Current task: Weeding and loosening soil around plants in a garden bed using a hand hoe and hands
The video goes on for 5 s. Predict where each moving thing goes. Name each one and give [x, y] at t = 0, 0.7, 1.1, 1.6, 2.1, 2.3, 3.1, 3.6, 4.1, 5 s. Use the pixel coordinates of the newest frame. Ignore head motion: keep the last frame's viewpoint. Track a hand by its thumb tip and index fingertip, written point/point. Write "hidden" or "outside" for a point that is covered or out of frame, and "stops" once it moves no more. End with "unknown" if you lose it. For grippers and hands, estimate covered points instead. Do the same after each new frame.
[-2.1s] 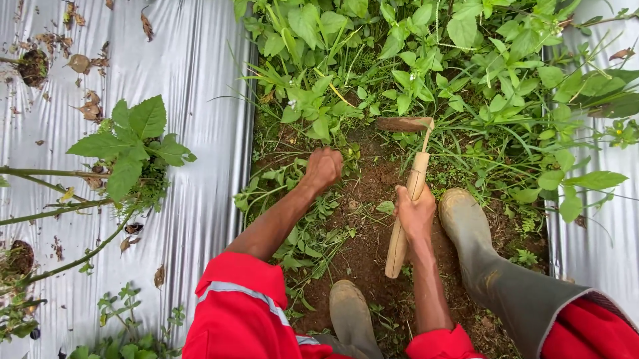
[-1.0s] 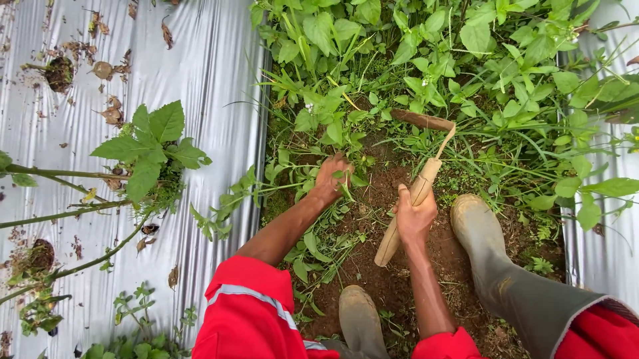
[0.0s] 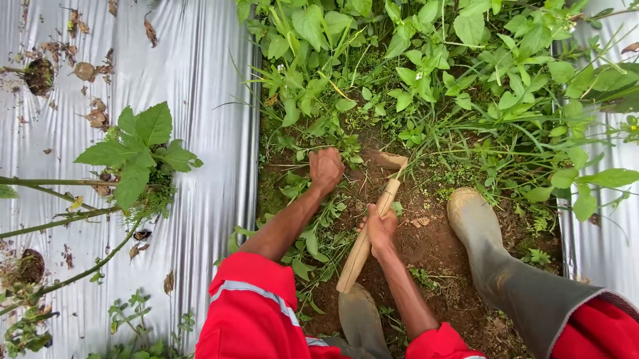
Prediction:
hand hoe with wooden handle: [381, 207] [411, 199] [400, 199] [419, 193] [418, 182] [380, 200] [373, 214] [394, 196] [414, 201] [404, 197]
bunch of long leafy weed stems: [308, 239] [308, 239] [308, 239] [308, 239] [274, 214] [275, 213] [317, 232] [321, 233] [320, 238] [290, 241]
left hand: [338, 158]/[339, 166] [345, 164]/[344, 172] [343, 164]/[341, 174] [359, 172]/[355, 152] [335, 159]/[341, 164] [340, 160]/[340, 163] [344, 164]/[340, 167] [348, 166]/[344, 172] [345, 167]/[342, 174] [334, 171]/[334, 185]
right hand: [372, 205]/[373, 206] [397, 193]/[400, 193] [388, 197]/[390, 199] [407, 189]/[409, 191] [401, 180]/[403, 180] [372, 197]/[374, 199] [362, 212]/[366, 213] [381, 201]/[387, 200] [395, 200]/[402, 197] [389, 196]/[390, 195]

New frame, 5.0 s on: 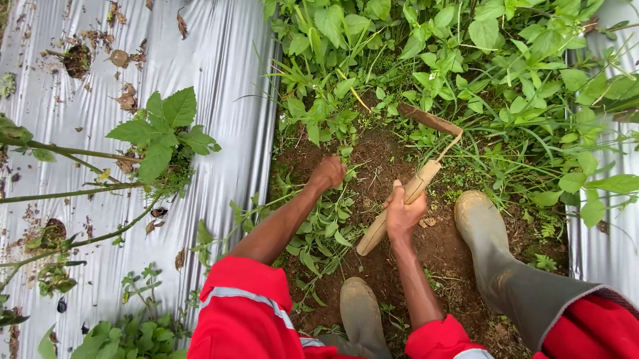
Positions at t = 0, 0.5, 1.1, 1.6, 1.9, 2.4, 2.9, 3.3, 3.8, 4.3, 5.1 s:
hand hoe with wooden handle: [412, 188] [380, 205] [372, 217] [403, 206] [350, 228] [325, 238] [366, 194] [346, 187] [350, 189] [349, 194] [366, 191]
bunch of long leafy weed stems: [300, 221] [281, 235] [260, 229] [268, 209] [263, 222] stops
left hand: [345, 164]/[344, 177] [340, 198]/[336, 204] [322, 195]/[314, 192] [349, 176]/[347, 181] [312, 180]/[315, 187] [321, 190]/[322, 180] [344, 151]/[351, 141] [328, 163]/[332, 166] [328, 163]/[333, 169] [334, 166]/[338, 172] [331, 161]/[331, 167]
right hand: [398, 187]/[399, 186] [374, 195]/[374, 198] [371, 206]/[374, 209] [400, 196]/[395, 201] [354, 214]/[350, 223] [333, 221]/[329, 229] [380, 182]/[376, 190] [357, 181]/[354, 189] [359, 183]/[356, 192] [360, 185]/[355, 194] [375, 182]/[370, 189]

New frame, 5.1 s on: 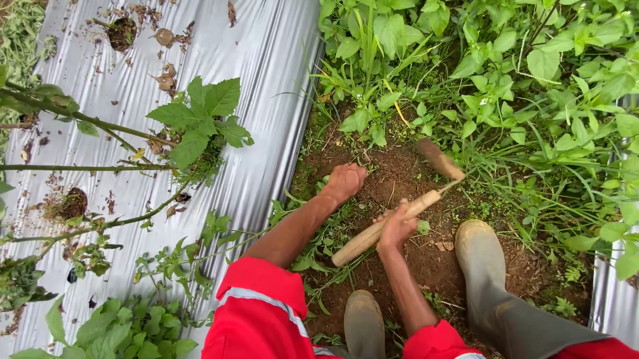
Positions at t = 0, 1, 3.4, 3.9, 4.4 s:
hand hoe with wooden handle: [405, 213] [383, 216] [368, 207] stops
left hand: [358, 170]/[356, 177] [317, 183]/[315, 190] unknown
right hand: [403, 200]/[397, 206] [380, 204]/[374, 212] unknown

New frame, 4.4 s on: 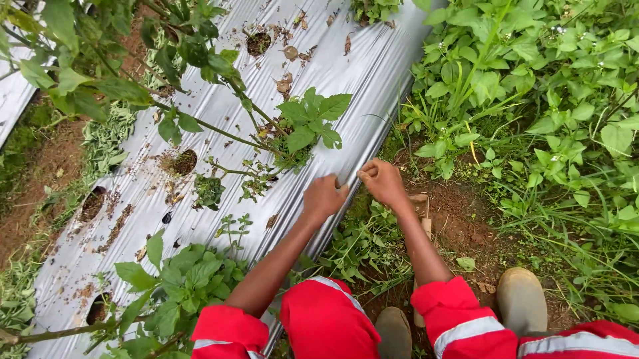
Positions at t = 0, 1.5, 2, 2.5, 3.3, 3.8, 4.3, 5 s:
weed with broad serrated leaves: [313, 120] [312, 131] [323, 114] [310, 92] [315, 222] stops
clump of small-leaved weeds: [293, 157] [293, 157] [293, 157] [293, 157] [293, 157] [293, 133] [297, 136] [345, 217]
left hand: [346, 188]/[337, 189] [308, 139]/[306, 164] [297, 161]/[301, 175] [304, 172]/[304, 180] [297, 161]/[300, 165] [297, 161]/[296, 159] [279, 167]/[289, 163] [293, 156]/[295, 162]
right hand: [360, 177]/[360, 173] [328, 148]/[314, 140] [307, 151]/[316, 141] [313, 129]/[309, 128] [329, 182]/[342, 171] [308, 136]/[298, 124] [308, 136]/[302, 132] [339, 211]/[337, 199]

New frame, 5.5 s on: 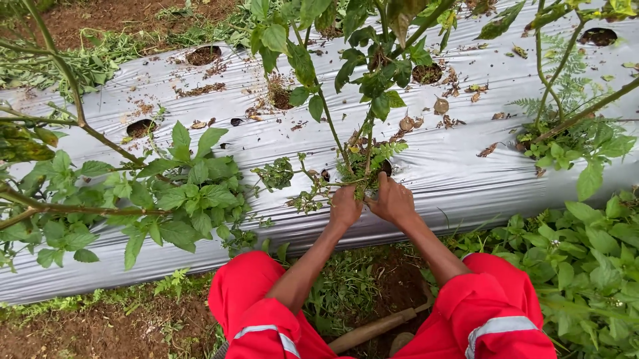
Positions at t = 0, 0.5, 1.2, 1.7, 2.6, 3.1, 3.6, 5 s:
left hand: [360, 200]/[361, 193] [359, 213]/[354, 199] [364, 201]/[355, 179] [367, 202]/[360, 181] [365, 190]/[357, 179] [352, 186]/[349, 182] [348, 184]/[341, 170] [323, 196]/[328, 192]
right hand: [367, 201]/[381, 181] [373, 198]/[373, 178] [369, 178]/[378, 173] [372, 174]/[379, 174] [375, 189]/[379, 194] [372, 198]/[380, 183] [376, 174]/[385, 159] [380, 187]/[388, 175]

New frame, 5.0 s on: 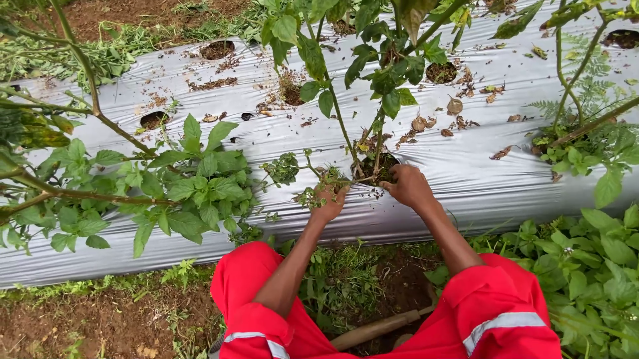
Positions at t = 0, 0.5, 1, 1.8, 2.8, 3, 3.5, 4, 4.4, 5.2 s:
left hand: [326, 192]/[330, 188] [348, 239]/[346, 229] [351, 195]/[345, 186] [358, 204]/[350, 188] [361, 199]/[347, 176] [362, 198]/[347, 176] [363, 198]/[347, 172] [360, 191]/[342, 175] [363, 193]/[347, 168] [361, 193]/[350, 173]
right hand: [382, 185]/[391, 173] [383, 177]/[382, 176] [360, 212]/[355, 211] [378, 160]/[394, 159] [365, 170]/[369, 172] [372, 166]/[370, 168] [387, 185]/[384, 183] [329, 263]/[329, 257] [378, 189]/[382, 184] [391, 162]/[389, 159]

